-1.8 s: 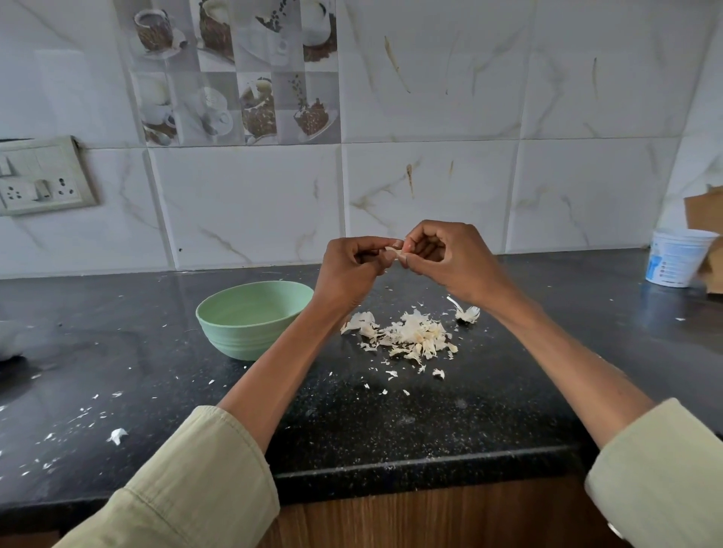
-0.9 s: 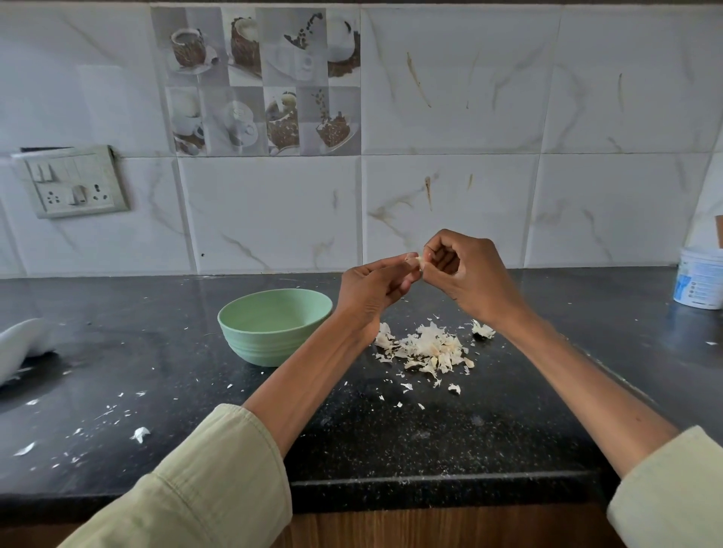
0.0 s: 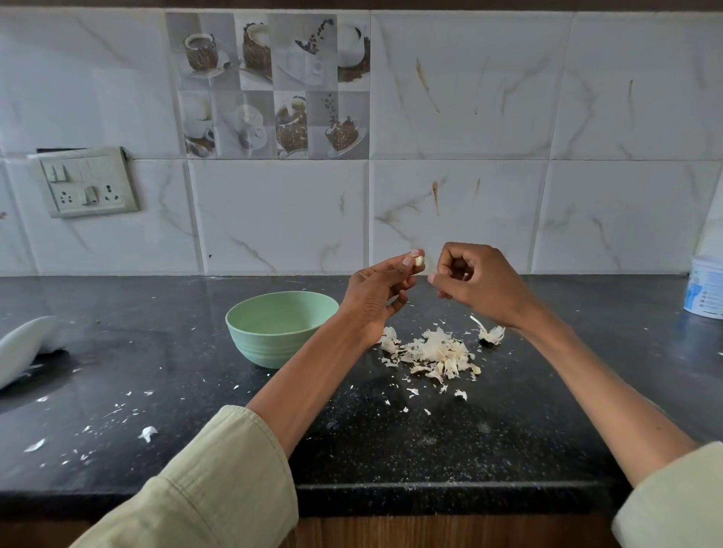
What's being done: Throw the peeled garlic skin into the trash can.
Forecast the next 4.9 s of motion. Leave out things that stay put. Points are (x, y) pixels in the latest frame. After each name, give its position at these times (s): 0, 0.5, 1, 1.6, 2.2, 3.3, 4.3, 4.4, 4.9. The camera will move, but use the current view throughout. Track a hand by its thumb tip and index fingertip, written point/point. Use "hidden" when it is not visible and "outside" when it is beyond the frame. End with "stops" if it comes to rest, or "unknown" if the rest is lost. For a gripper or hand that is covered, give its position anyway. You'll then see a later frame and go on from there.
left hand: (412, 263)/(417, 261) (416, 268)/(414, 266) (415, 263)/(414, 270) (410, 257)/(409, 267) (407, 260)/(410, 270) (394, 265)/(403, 269) (416, 257)/(411, 284) (412, 260)/(410, 284) (412, 260)/(417, 281)
right hand: (433, 280)/(446, 283) (420, 269)/(429, 269) (422, 272)/(428, 269) (421, 267)/(426, 268) (424, 269)/(424, 266) (421, 270)/(423, 271) (430, 263)/(429, 264) (428, 264)/(426, 262) (435, 264)/(426, 263)

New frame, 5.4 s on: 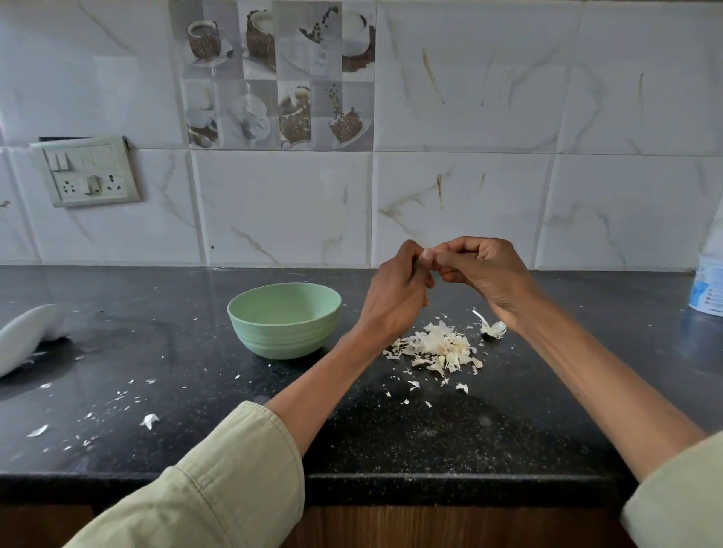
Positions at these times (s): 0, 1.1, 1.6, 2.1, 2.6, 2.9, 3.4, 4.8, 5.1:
small garlic clove: (429, 256) (427, 255) (432, 264) (426, 263) (424, 264) (421, 264) (439, 249) (430, 275) (431, 276)
left hand: (428, 249)/(426, 272) (411, 256)/(420, 270) (425, 264)/(426, 267) (410, 261)/(414, 261) (412, 263)/(404, 252) (403, 263)/(400, 255) (407, 286)/(429, 283) (416, 299)/(427, 289) (426, 282)/(426, 279)
right hand: (433, 256)/(434, 255) (438, 254)/(433, 253) (436, 257)/(435, 262) (433, 264)/(430, 259) (433, 269)/(427, 258) (433, 271)/(429, 259) (445, 254)/(441, 248) (431, 275)/(433, 271) (433, 276)/(436, 270)

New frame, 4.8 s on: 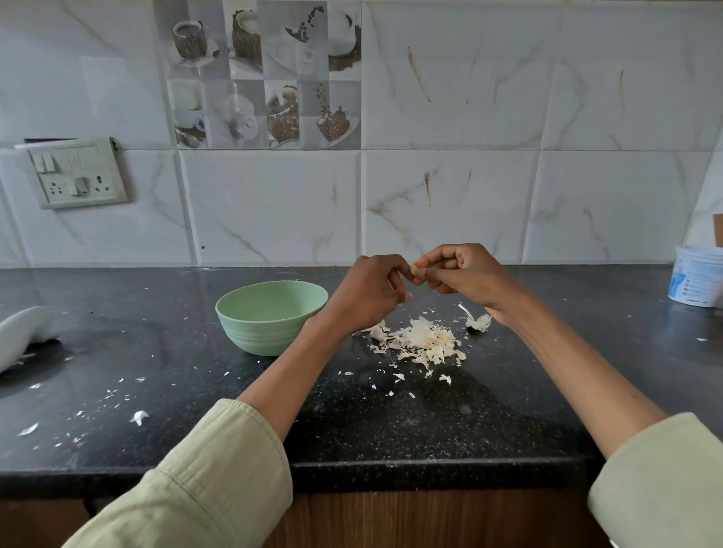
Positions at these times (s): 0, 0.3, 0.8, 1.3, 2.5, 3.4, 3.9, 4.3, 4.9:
small garlic clove: (415, 271) (416, 272) (373, 260) hidden hidden hidden hidden hidden hidden
garlic clove with pinkish papery skin: hidden hidden hidden hidden (420, 305) (404, 290) (411, 290) (414, 281) (411, 273)
left hand: (402, 295)/(412, 285) (411, 277)/(412, 275) (379, 258)/(386, 253) (319, 268)/(326, 271) (417, 305)/(417, 289) (392, 300)/(405, 286) (406, 304)/(408, 289) (403, 286)/(415, 293) (410, 268)/(409, 277)
right hand: (416, 271)/(418, 267) (417, 272)/(421, 266) (417, 296)/(414, 283) (423, 339)/(428, 329) (425, 309)/(425, 304) (417, 311)/(419, 292) (415, 292)/(418, 288) (420, 283)/(425, 280) (417, 273)/(421, 265)

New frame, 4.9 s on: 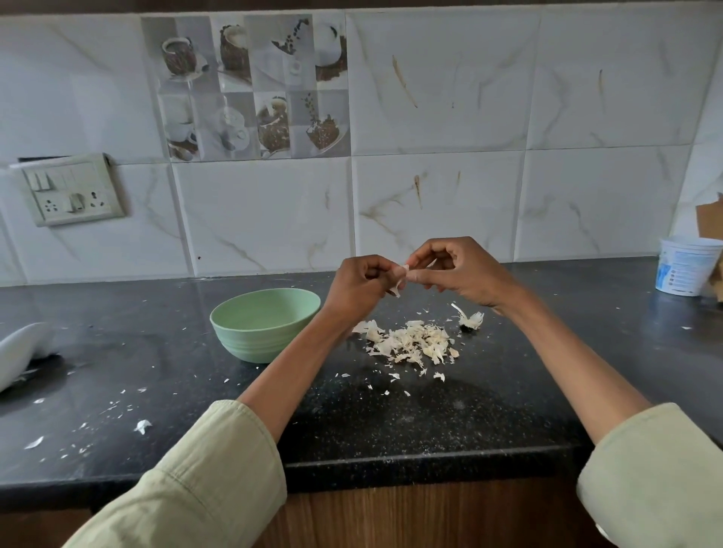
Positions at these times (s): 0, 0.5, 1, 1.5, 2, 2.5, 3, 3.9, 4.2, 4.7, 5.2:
garlic clove with pinkish papery skin: (402, 275) (404, 275) (404, 286) (403, 285) (402, 283) (405, 284) (406, 275) (403, 267) (395, 263) (390, 255) (394, 260)
left hand: (402, 270)/(401, 279) (400, 278)/(400, 284) (400, 282)/(400, 293) (386, 275)/(387, 291) (390, 280)/(393, 288) (398, 281)/(396, 282) (397, 278)/(396, 279) (405, 269)/(396, 271) (399, 264)/(388, 268) (394, 258)/(395, 261) (399, 262)/(402, 268)
right hand: (409, 275)/(412, 267) (412, 277)/(410, 269) (402, 287)/(407, 289) (397, 281)/(398, 294) (404, 280)/(409, 292) (402, 288)/(410, 288) (412, 280)/(409, 278) (397, 269)/(402, 277) (398, 268)/(395, 273) (410, 272)/(409, 282) (407, 284)/(416, 275)

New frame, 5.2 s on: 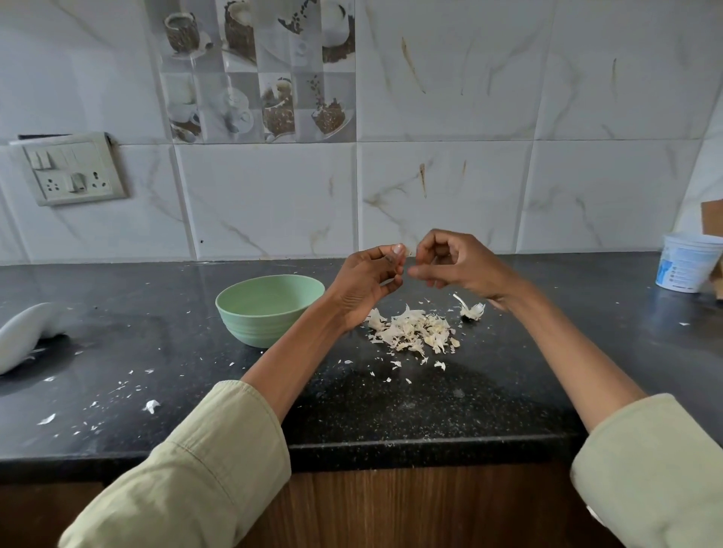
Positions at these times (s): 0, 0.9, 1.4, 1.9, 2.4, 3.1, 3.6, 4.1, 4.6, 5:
garlic clove with pinkish papery skin: (399, 250) (407, 261) (409, 255) (416, 278) (403, 282) (397, 280) hidden hidden hidden (402, 261)
left hand: (403, 252)/(407, 258) (409, 263)/(405, 264) (398, 254)/(403, 262) (405, 294)/(404, 292) (412, 282)/(400, 290) (403, 279)/(399, 289) (390, 291)/(400, 290) (395, 292)/(402, 294) (395, 293)/(405, 296) (395, 265)/(396, 266)
right hand: (411, 275)/(420, 265) (415, 259)/(417, 258) (421, 257)/(419, 252) (418, 282)/(420, 275) (402, 287)/(408, 278) (400, 285)/(405, 280) (425, 300)/(427, 298) (425, 303)/(427, 301) (424, 302)/(424, 302) (406, 266)/(410, 256)

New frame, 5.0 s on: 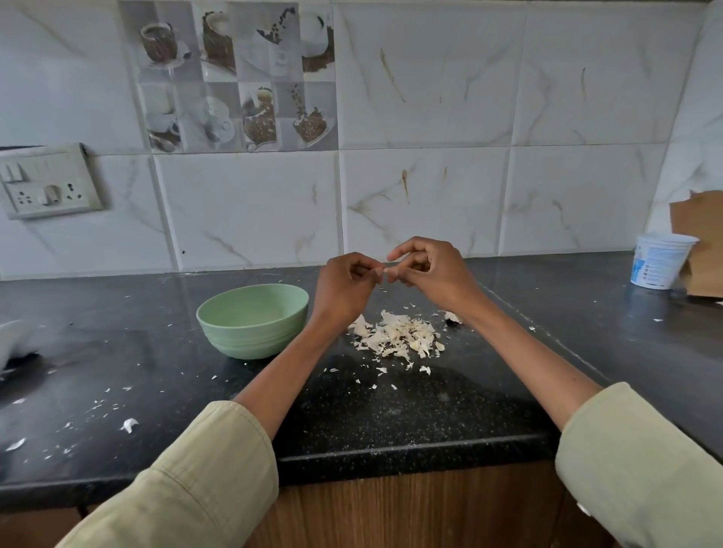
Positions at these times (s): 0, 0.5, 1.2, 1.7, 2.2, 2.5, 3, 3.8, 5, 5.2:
left hand: (379, 271)/(380, 272) (384, 266)/(381, 269) (376, 270)/(380, 270) (384, 273)/(392, 290) (387, 262)/(382, 265) (382, 265)/(382, 267) (383, 265)/(378, 270) (386, 253)/(382, 266) (388, 263)/(384, 263) (385, 261)/(383, 260)
right hand: (389, 272)/(394, 262) (392, 264)/(394, 262) (388, 271)/(392, 266) (400, 259)/(398, 257) (394, 264)/(396, 262) (388, 268)/(393, 266) (383, 273)/(385, 267) (395, 257)/(393, 250) stops

